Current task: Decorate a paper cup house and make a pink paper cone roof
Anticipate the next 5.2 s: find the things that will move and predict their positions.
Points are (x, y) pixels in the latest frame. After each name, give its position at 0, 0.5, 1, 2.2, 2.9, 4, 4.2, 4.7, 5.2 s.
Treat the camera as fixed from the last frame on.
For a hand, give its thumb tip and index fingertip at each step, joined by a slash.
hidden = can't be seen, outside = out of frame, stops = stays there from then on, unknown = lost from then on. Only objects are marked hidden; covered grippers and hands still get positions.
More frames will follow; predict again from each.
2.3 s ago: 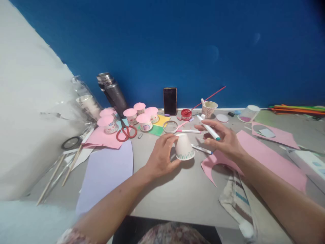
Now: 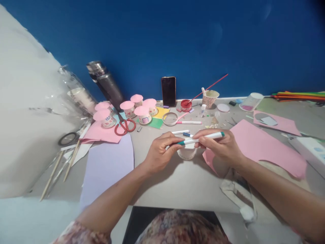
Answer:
white paper cup with drawings: (187, 152) (187, 152) (189, 147) (181, 138) (178, 138) (166, 129) (167, 127) (168, 137) (166, 125)
white marker with teal end: (205, 138) (202, 140) (202, 124) (205, 130) stops
teal marker cap: (181, 143) (180, 145) (190, 124) (192, 127) stops
long red paintbrush: (208, 89) (208, 89) (208, 89) (208, 89) (191, 88) (213, 81) (202, 85) (209, 93) (229, 88)
left hand: (182, 145)/(186, 143) (182, 145)/(186, 144) (191, 167)/(193, 137) (170, 145)/(175, 126) (168, 147)/(172, 127) (164, 135)/(158, 120) (167, 136)/(156, 117) (174, 144)/(165, 121) (169, 138)/(161, 117)
right hand: (197, 139)/(193, 141) (195, 142)/(192, 144) (203, 125)/(203, 124) (224, 78)/(224, 80) (186, 91)/(188, 94) (210, 64)/(209, 80) (196, 82)/(196, 89) (201, 85)/(201, 95) (221, 77)/(210, 88)

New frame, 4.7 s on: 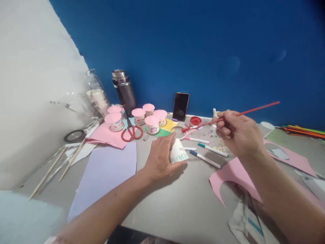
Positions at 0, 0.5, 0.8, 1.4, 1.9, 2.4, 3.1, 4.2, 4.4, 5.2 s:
white paper cup with drawings: (178, 152) (180, 141) (186, 148) (189, 148) (180, 146) (184, 150) (181, 155) (185, 157) stops
long red paintbrush: (229, 117) (253, 116) (226, 142) (217, 146) (222, 139) (207, 153) (237, 147) (240, 148) stops
left hand: (183, 161)/(177, 135) (181, 154)/(173, 130) (185, 164)/(180, 136) (188, 173)/(175, 131) (181, 161)/(177, 133) (185, 167)/(176, 131) (182, 168)/(185, 144) (184, 171)/(188, 146) stops
right hand: (222, 108)/(220, 116) (247, 106)/(234, 114) (200, 138)/(199, 124) (199, 161)/(192, 130) (206, 142)/(202, 120) (190, 169)/(185, 135) (220, 144)/(220, 149) (215, 146)/(215, 155) stops

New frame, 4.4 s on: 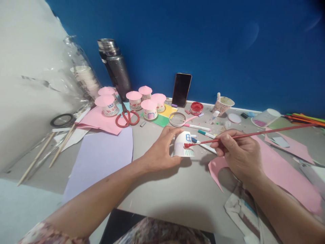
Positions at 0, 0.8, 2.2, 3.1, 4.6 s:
long red paintbrush: (245, 136) (246, 134) (248, 134) (250, 133) (255, 130)
right hand: (221, 132)/(218, 141) (221, 132)/(218, 141) (222, 132)/(220, 140) (223, 131)/(220, 138) (233, 129)/(228, 138)

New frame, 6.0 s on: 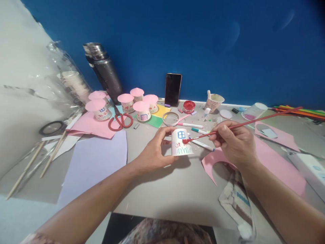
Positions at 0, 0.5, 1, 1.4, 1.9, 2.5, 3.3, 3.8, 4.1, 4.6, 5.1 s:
long red paintbrush: (240, 125) (243, 123) (242, 124) (243, 125) (244, 126) (249, 122) (242, 125) (243, 124) (244, 124) (243, 124) (258, 122)
right hand: (218, 124)/(215, 133) (222, 123)/(219, 131) (220, 123)/(218, 132) (221, 123)/(218, 132) (222, 124)/(217, 134) (229, 121)/(223, 130) (224, 122)/(218, 131) (225, 122)/(219, 131) (226, 122)/(220, 131) (224, 122)/(219, 132) (233, 121)/(227, 126)

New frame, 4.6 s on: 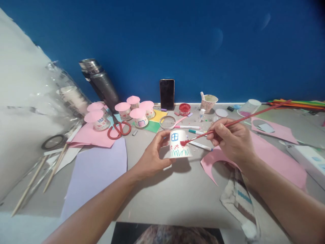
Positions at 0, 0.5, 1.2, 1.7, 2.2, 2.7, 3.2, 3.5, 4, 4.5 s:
long red paintbrush: (233, 123) (245, 120) (243, 124) (242, 124) (243, 124) (244, 124) (244, 124) (246, 123) (215, 159) (202, 158)
right hand: (214, 122)/(212, 132) (222, 121)/(219, 126) (217, 128)/(214, 132) (219, 128)/(215, 131) (219, 129)/(216, 131) (220, 130)/(217, 132) (219, 129)/(216, 132) (222, 127)/(218, 131) (191, 170)/(187, 130) (186, 165)/(181, 136)

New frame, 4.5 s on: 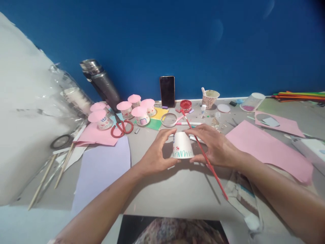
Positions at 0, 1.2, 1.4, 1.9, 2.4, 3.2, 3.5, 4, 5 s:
long red paintbrush: (203, 153) (233, 131) (234, 131) (235, 129) (235, 130) (237, 127) (237, 128) (237, 128) (240, 126)
right hand: (188, 161)/(182, 133) (211, 133)/(205, 139) (211, 134)/(205, 139) (214, 132)/(207, 138) (212, 133)/(206, 139) (214, 129)/(207, 137) (214, 130)/(207, 137) (216, 130)/(208, 137) (219, 129)/(211, 136)

